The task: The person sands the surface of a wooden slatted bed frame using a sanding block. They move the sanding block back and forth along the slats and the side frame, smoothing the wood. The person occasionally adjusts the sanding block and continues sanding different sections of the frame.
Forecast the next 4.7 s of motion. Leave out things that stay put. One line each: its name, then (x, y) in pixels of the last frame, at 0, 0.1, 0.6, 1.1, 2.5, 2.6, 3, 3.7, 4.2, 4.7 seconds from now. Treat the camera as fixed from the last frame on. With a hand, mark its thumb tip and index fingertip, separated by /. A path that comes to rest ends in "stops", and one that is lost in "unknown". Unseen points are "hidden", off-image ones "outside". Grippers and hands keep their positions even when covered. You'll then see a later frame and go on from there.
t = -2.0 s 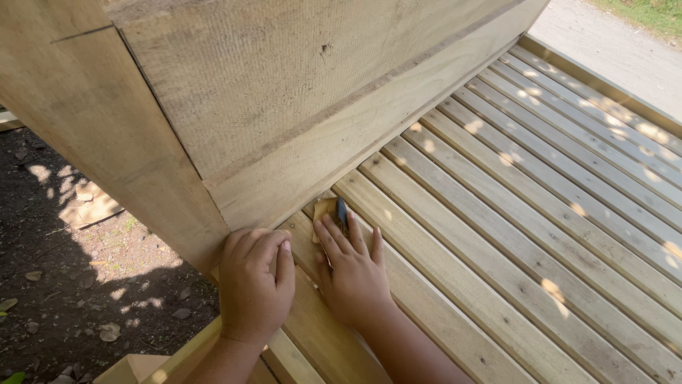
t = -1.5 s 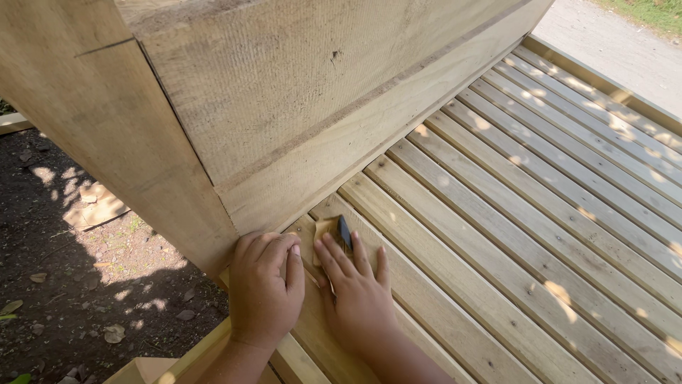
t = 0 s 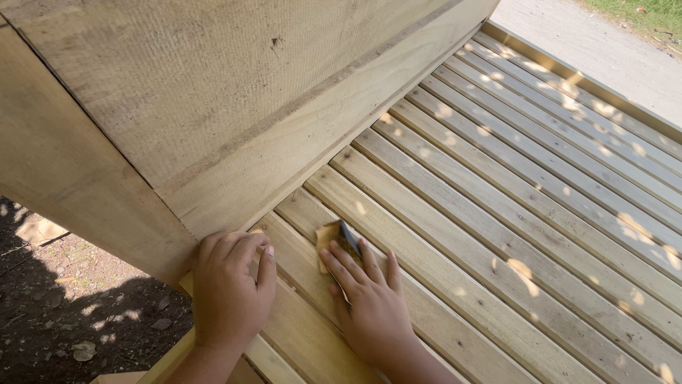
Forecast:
folded yellow and black sandpaper: (339, 244) (369, 273) (354, 249) (391, 291) (390, 280) (297, 215) (345, 240) (409, 286) (438, 284) (436, 261)
left hand: (270, 250)/(265, 241) (272, 251)/(265, 244) (267, 255)/(259, 247) (391, 349)/(412, 308) (395, 333)/(408, 314) (335, 249)/(338, 232) (349, 283)/(357, 268) (420, 340)/(436, 320) (444, 340)/(458, 324) (450, 314)/(459, 297)
right hand: (334, 287)/(325, 248) (357, 316)/(350, 272) (342, 287)/(337, 245) (403, 335)/(410, 327) (478, 336)/(485, 307) (477, 337)/(484, 307) (478, 338)/(483, 307) (480, 327)/(500, 300) stops

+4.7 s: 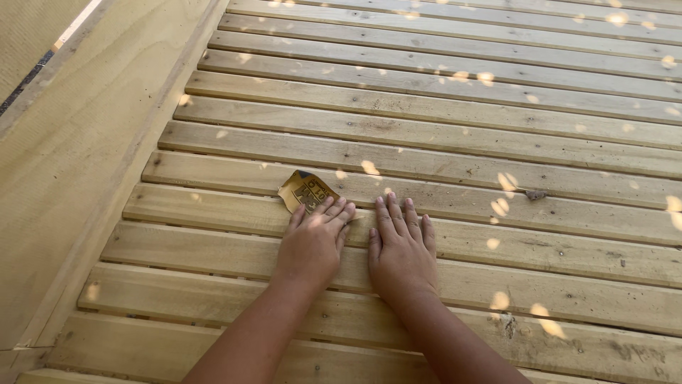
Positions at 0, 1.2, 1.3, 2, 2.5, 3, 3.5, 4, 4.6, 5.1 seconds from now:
folded yellow and black sandpaper: (310, 197) (280, 248) (300, 206) (291, 218) (305, 235) (284, 245) (259, 266) (279, 256) (286, 259) (262, 254)
left hand: (343, 234)/(348, 214) (313, 285)/(321, 260) (336, 234)/(343, 219) (320, 258)/(329, 238) (324, 277)/(333, 261) (297, 284)/(305, 262) (256, 312)/(283, 292) (311, 246)/(288, 216) (308, 264)/(315, 239) (291, 276)/(304, 256)
right hand: (374, 230)/(382, 197) (373, 233)/(381, 199) (375, 232)/(383, 199) (372, 225)/(380, 191) (379, 221)/(388, 188) (381, 215)/(390, 184) (319, 233)/(330, 216) (311, 215)/(313, 209) (353, 189)/(350, 180) (354, 196)/(350, 187)

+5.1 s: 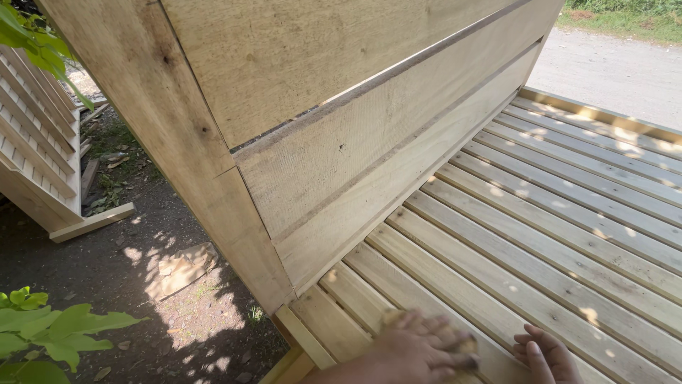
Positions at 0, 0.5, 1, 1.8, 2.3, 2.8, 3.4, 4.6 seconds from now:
folded yellow and black sandpaper: (426, 334) (406, 333) (402, 334) (447, 378) (427, 344) outside (417, 361) (365, 292)
left hand: (447, 373)/(463, 363) (429, 370)/(446, 360) (414, 378)/(436, 371) outside outside outside outside (391, 315)/(396, 313)
right hand: (533, 337)/(529, 324) (539, 352)/(528, 334) (534, 351)/(524, 333) (523, 352)/(522, 331) (480, 362)/(496, 334) (516, 362)/(504, 341) (519, 356)/(496, 335) (532, 362)/(495, 341)

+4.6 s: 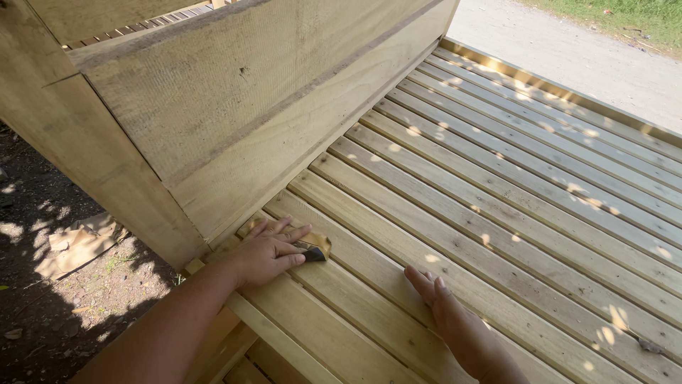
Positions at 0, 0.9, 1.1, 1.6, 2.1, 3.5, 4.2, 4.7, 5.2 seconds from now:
folded yellow and black sandpaper: (290, 240) (301, 293) (244, 249) (241, 249) (240, 253) (250, 274) (281, 296) (326, 328) (286, 285)
left hand: (315, 258)/(321, 257) (208, 249)/(177, 257) (203, 257)/(176, 256) (200, 264)/(182, 259) (200, 264)/(182, 260) (185, 269)/(170, 265) (185, 269)/(171, 265) (197, 264)/(176, 262) (198, 260)/(173, 259)
right hand: (437, 284)/(409, 272) (312, 342)/(284, 317) (245, 287)/(224, 268) (238, 296)/(215, 270) (234, 286)/(221, 263) (253, 319)/(227, 300) (284, 348)/(254, 323) (336, 383)/(304, 353) (287, 336)/(262, 306)

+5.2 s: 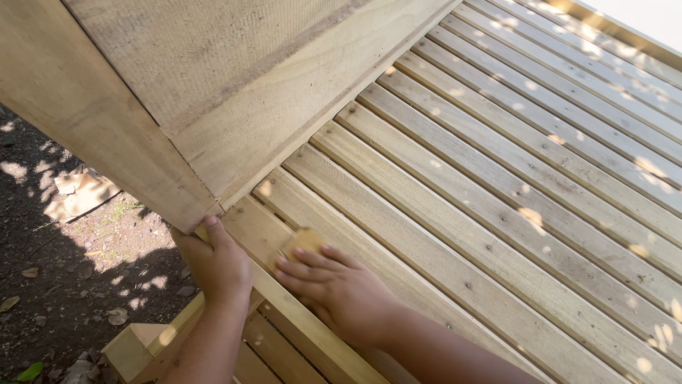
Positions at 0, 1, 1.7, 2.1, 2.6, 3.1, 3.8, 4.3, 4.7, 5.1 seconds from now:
folded yellow and black sandpaper: (304, 250) (286, 182) (382, 316) (352, 216) (474, 338) outside (396, 306) outside outside outside
left hand: (208, 218)/(180, 214) (211, 219)/(187, 212) (378, 309)/(393, 284) (343, 240)/(370, 217) (470, 374)/(506, 367) outside (412, 325)/(442, 336) outside outside outside
right hand: (305, 303)/(278, 270) (279, 216)/(260, 189) (383, 320)/(403, 291) outside/(510, 348) outside outside outside outside outside outside

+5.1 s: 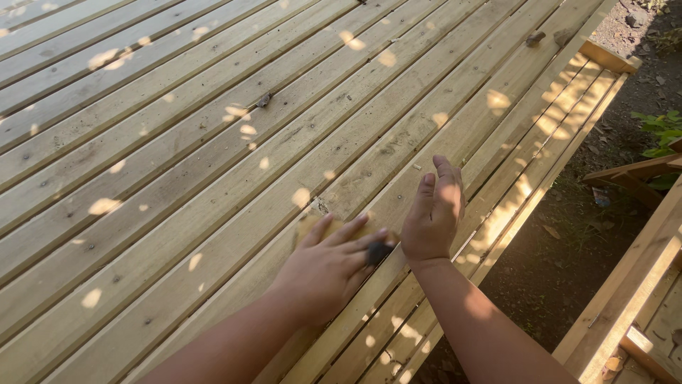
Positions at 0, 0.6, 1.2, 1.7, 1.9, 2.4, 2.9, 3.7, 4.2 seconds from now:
folded yellow and black sandpaper: (343, 237) (379, 189) (237, 357) (325, 262) outside (379, 205) (346, 233) (340, 235) (267, 312)
left hand: (354, 281)/(370, 261) (412, 217)/(423, 200) (265, 364)/(284, 324) (352, 279)/(354, 270) (234, 376)/(249, 335) (411, 220)/(418, 202) (375, 259)/(395, 237) (361, 265)/(380, 246) (296, 345)/(320, 313)
right hand: (429, 174)/(435, 157) (435, 170)/(430, 156) (404, 164)/(411, 152) (408, 167)/(407, 154) (410, 170)/(409, 156) (456, 171)/(457, 151) (458, 179)/(478, 168) (434, 188)/(457, 179) (445, 193)/(460, 181)

